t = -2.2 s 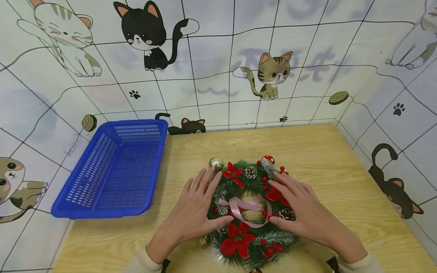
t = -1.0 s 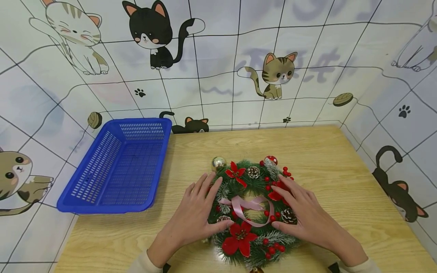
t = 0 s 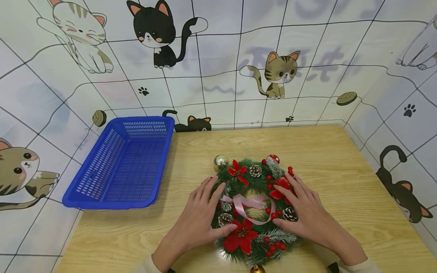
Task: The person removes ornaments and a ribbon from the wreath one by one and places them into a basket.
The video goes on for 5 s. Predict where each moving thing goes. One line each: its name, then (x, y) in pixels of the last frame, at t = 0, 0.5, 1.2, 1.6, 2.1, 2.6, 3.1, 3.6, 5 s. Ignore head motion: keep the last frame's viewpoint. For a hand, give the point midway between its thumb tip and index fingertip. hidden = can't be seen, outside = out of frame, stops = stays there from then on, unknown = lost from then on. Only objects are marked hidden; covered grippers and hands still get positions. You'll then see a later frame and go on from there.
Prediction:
green Christmas wreath with red flowers: (256, 209) (257, 210) (254, 203) (254, 199) (253, 196) (252, 193) (253, 190) (253, 187) (253, 185)
orange-gold ball ornament: (257, 269) (257, 269) (257, 269) (257, 269) (257, 269) (257, 269) (257, 269) (257, 269) (250, 235)
left hand: (233, 203) (233, 204) (232, 204) (234, 207) (235, 213) (237, 218) (238, 223) (241, 233) (245, 240)
right hand: (275, 202) (276, 202) (276, 192) (275, 189) (275, 187) (274, 183) (274, 180) (274, 177) (274, 176)

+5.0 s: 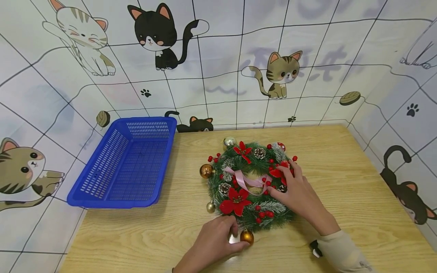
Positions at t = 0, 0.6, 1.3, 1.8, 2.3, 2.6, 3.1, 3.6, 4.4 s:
orange-gold ball ornament: (247, 238) (248, 237) (246, 234) (241, 234) (235, 232) (231, 229) (226, 229) (222, 227) (216, 227)
left hand: (245, 240) (250, 235) (248, 231) (244, 233) (242, 231) (240, 228) (237, 224) (233, 221) (232, 217)

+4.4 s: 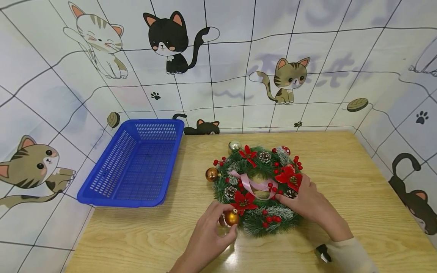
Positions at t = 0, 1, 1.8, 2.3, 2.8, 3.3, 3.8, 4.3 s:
orange-gold ball ornament: (232, 218) (227, 214) (222, 212) (221, 211) (218, 211) (216, 209) (214, 208) (212, 207)
left hand: (238, 219) (232, 217) (228, 215) (226, 213) (224, 213) (221, 210) (219, 210) (217, 208)
right hand: (293, 184) (296, 183) (299, 190) (298, 190) (300, 189) (302, 189) (302, 187) (303, 186)

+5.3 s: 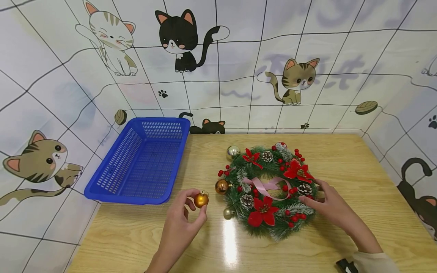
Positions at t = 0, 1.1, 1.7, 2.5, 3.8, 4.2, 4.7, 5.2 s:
orange-gold ball ornament: (201, 200) (183, 195) (173, 192) (166, 190) (154, 184) (151, 183) stops
left hand: (205, 202) (187, 197) (177, 194) (169, 192) (157, 186) (153, 185) stops
right hand: (310, 187) (312, 187) (311, 188) (312, 187) (315, 186) (314, 186) (314, 186) (321, 188)

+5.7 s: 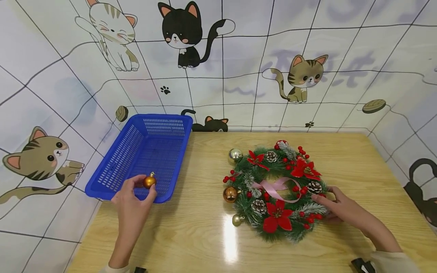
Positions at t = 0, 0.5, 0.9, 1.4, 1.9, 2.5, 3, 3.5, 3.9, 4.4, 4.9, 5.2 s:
orange-gold ball ornament: (150, 182) (149, 182) (149, 183) (168, 182) stops
left hand: (152, 183) (152, 183) (151, 183) (154, 183) (174, 186) (190, 194) (205, 201) (219, 210) (224, 213) (229, 214) (236, 219) (239, 220)

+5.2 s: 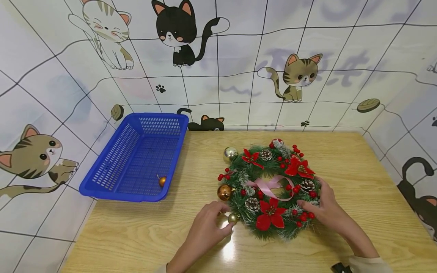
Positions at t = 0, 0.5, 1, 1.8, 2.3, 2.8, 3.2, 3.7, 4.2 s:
small pale gold ball ornament: (233, 218) (233, 219) (233, 219) (232, 219) (226, 213) (221, 209) (216, 203) (201, 195) (187, 186)
left hand: (234, 219) (236, 220) (237, 221) (236, 220) (232, 215) (227, 211) (221, 207) (206, 196) (192, 187)

